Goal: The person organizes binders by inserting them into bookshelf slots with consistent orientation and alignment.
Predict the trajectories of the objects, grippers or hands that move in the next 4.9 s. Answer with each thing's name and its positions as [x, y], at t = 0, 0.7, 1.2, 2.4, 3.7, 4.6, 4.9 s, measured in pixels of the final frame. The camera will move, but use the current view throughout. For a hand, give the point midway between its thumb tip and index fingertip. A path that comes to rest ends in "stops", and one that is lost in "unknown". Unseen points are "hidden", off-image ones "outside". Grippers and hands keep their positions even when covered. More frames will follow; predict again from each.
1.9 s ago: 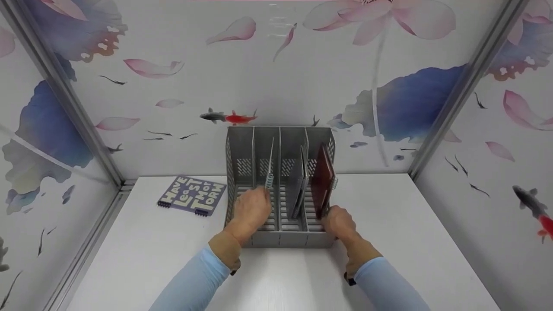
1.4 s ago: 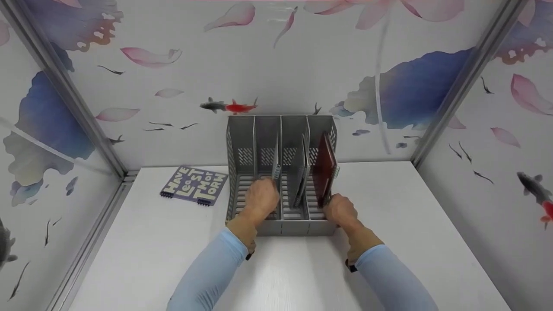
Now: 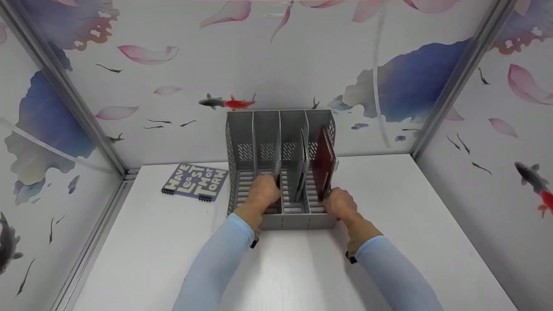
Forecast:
purple spiral notebook with lettering: [195, 181] [195, 181] [195, 181] [194, 182] [197, 199] [195, 209] [195, 209]
left hand: [281, 192] [270, 191] [247, 185] [215, 202] [201, 215] [194, 218] [189, 204]

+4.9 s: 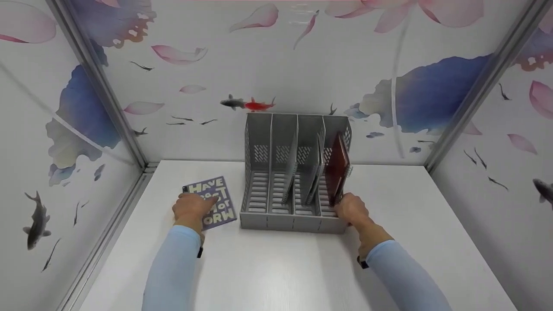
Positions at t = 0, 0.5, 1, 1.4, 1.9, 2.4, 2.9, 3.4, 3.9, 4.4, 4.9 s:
purple spiral notebook with lettering: [210, 204] [209, 204] [210, 204] [210, 204] [205, 203] [204, 195] [207, 186] [210, 181] [210, 172] [219, 172] [225, 171]
left hand: [204, 199] [210, 205] [209, 208] [211, 209] [203, 205] [199, 194] [205, 191] [210, 188] [214, 190] [224, 196] [229, 197]

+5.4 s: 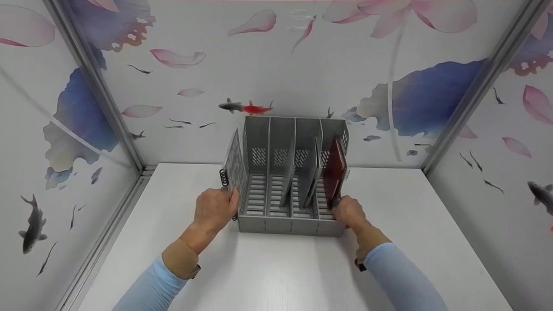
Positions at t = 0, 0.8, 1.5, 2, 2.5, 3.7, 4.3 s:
purple spiral notebook with lettering: [234, 171] [255, 168] [274, 165] [284, 166] [284, 170] [290, 171] [289, 172]
left hand: [236, 200] [256, 196] [271, 190] [278, 190] [283, 195] [289, 195] [291, 196]

